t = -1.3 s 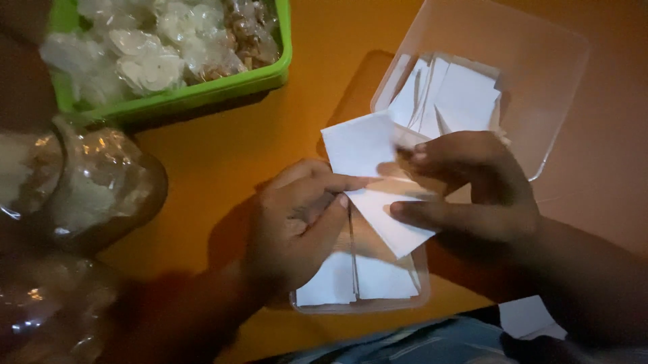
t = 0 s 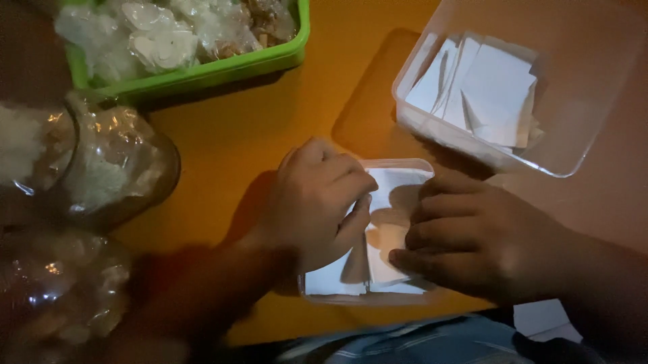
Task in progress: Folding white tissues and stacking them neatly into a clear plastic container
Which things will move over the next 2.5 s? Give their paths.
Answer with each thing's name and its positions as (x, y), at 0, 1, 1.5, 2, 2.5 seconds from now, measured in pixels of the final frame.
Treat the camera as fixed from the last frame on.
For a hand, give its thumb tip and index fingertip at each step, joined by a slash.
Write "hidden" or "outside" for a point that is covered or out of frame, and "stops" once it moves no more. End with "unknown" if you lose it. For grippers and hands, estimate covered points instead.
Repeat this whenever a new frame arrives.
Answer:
white tissue: (391, 224) (384, 227) (389, 234) stops
left hand: (365, 195)/(369, 193) (369, 201)/(360, 194) (388, 257)/(377, 198) (381, 276)/(376, 205) (386, 278)/(379, 206)
right hand: (397, 267)/(397, 259) (406, 293)/(396, 262) (413, 262)/(402, 188) (411, 280)/(403, 254) (414, 279)/(398, 255)

